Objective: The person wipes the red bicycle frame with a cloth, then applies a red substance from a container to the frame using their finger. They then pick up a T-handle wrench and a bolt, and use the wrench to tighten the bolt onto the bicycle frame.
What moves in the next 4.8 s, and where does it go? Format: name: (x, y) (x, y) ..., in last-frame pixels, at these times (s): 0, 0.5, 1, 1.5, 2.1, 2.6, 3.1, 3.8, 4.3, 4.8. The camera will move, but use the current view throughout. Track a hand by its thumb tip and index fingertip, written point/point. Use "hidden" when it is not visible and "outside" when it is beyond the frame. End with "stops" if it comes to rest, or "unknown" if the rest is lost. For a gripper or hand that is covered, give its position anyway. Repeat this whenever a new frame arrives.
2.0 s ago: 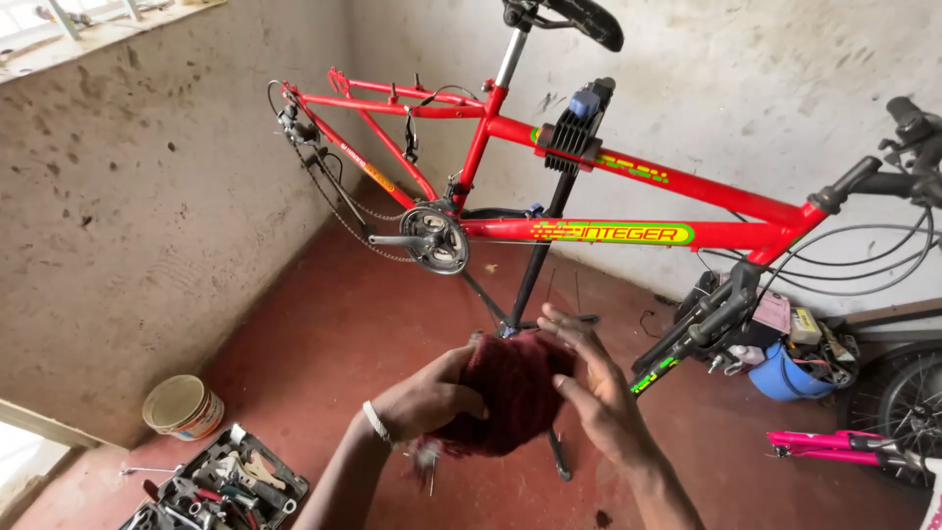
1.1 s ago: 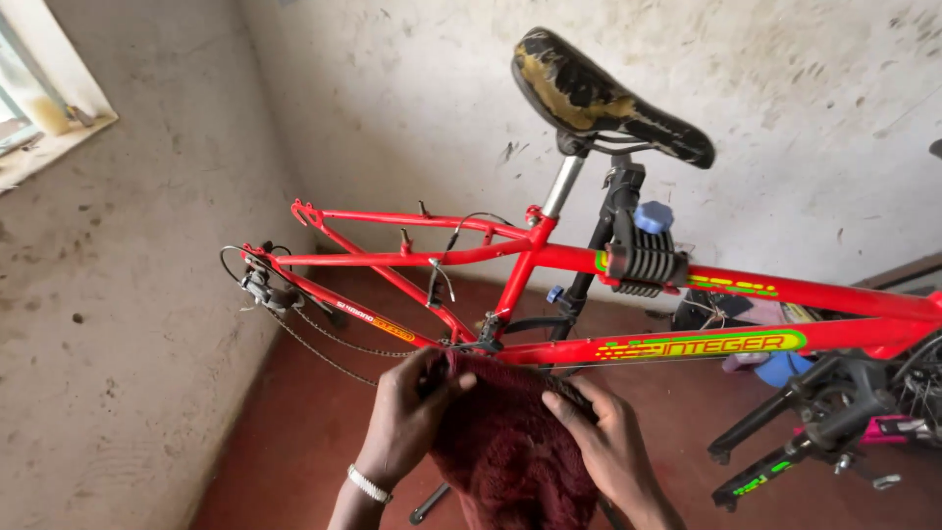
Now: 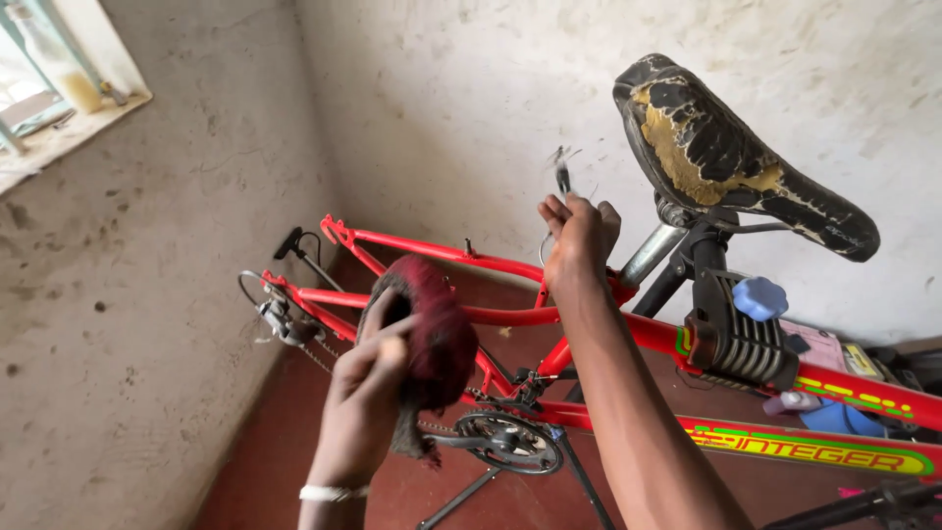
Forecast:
maroon and grey knitted cloth: (427, 342) (390, 318) (380, 321) (374, 328) (370, 317) (405, 309) (550, 368) (506, 355) (509, 348) (516, 352)
loose brake cable with metal end: (564, 183) (527, 238) (536, 236) (514, 231) (526, 235) (514, 306) hidden hidden hidden hidden
left hand: (399, 343)/(421, 319) (463, 292)/(453, 290) (447, 290)/(447, 289) (442, 293)/(437, 293) (450, 315)/(435, 289) (432, 263)/(430, 278) (445, 348)/(467, 333) (425, 319)/(410, 304) stops
right hand: (571, 203)/(597, 204) (527, 211)/(523, 211) (529, 208)/(524, 209) (500, 213)/(498, 214) (512, 215)/(506, 218) (517, 279)/(498, 281) (580, 279)/(594, 298) (462, 288)/(452, 278) (457, 287)/(444, 280) (446, 304)/(439, 285)

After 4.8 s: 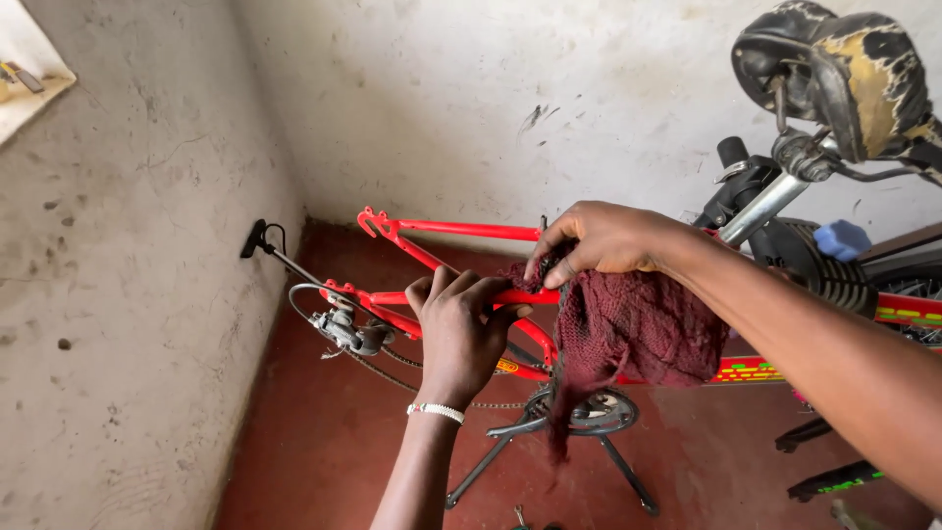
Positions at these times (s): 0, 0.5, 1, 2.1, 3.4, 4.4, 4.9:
maroon and grey knitted cloth: (633, 327) (579, 337) (560, 353) (575, 328) (593, 320) (567, 331) (581, 324)
left hand: (536, 308)/(513, 290) (530, 312)/(510, 293) (527, 316)/(510, 295) stops
right hand: (544, 288)/(524, 269) (552, 273)/(556, 258) (540, 278)/(541, 272) (525, 242)/(532, 245) (563, 247)/(566, 247) (538, 237)/(551, 241) (531, 241)/(532, 233)

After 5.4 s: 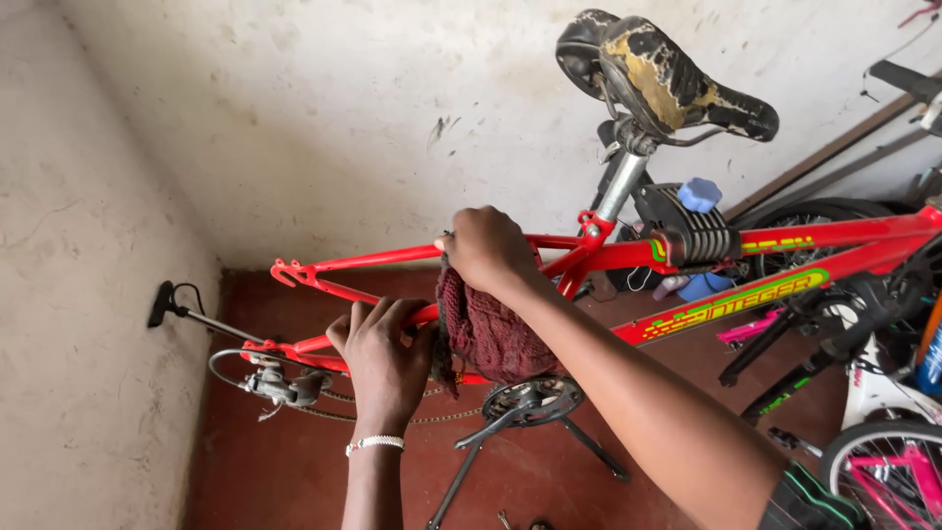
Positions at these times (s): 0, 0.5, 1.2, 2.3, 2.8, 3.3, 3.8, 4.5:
maroon and grey knitted cloth: (493, 331) (362, 435) outside outside outside outside (495, 383) (535, 417)
open red grease jar: hidden hidden hidden hidden outside outside (489, 477) (463, 434)
left hand: (446, 325)/(426, 312) (379, 406)/(355, 371) outside outside outside outside (396, 491)/(438, 407) (392, 440)/(430, 370)
right hand: (442, 246)/(459, 250) (271, 376)/(305, 377) outside outside outside outside/(296, 522) outside/(496, 398) outside/(539, 428)

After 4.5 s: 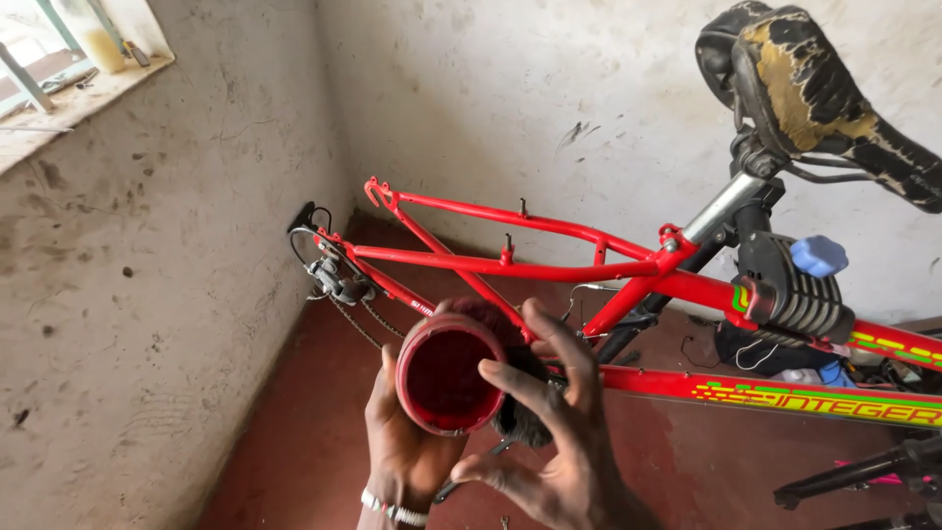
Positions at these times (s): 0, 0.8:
maroon and grey knitted cloth: (518, 390) (459, 284)
open red grease jar: (449, 374) (484, 347)
left hand: (387, 348)/(445, 312) (437, 327)/(474, 278)
right hand: (456, 475)/(489, 369) (483, 417)/(497, 398)

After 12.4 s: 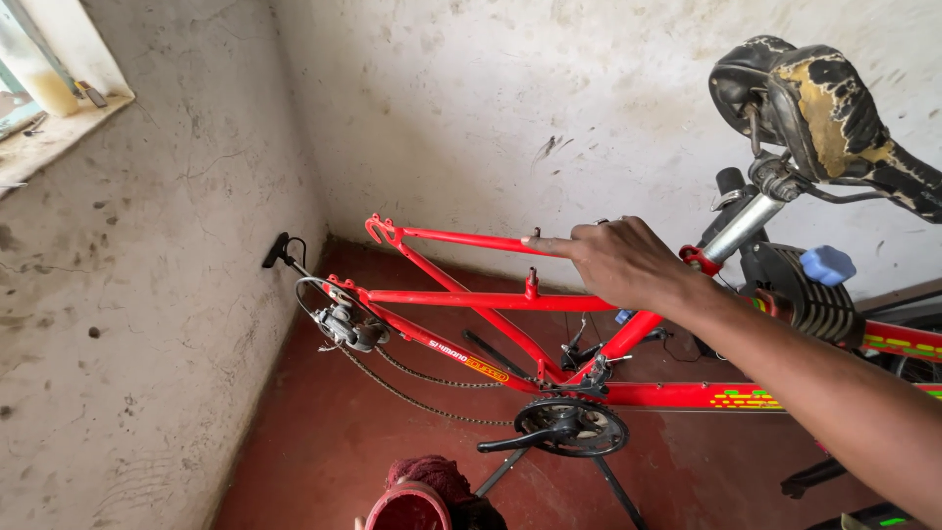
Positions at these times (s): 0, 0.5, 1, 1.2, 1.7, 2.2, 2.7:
maroon and grey knitted cloth: hidden hidden (461, 427) (440, 398) (432, 387) (512, 454) (516, 474)
open red grease jar: hidden hidden (422, 478) (450, 451) (479, 434) (463, 412) (458, 441)
right hand: (579, 247)/(538, 246) (582, 241)/(538, 233) (486, 458)/(465, 427) (488, 500)/(471, 460) (507, 465)/(515, 453) (551, 333)/(544, 313) (569, 228)/(535, 228)

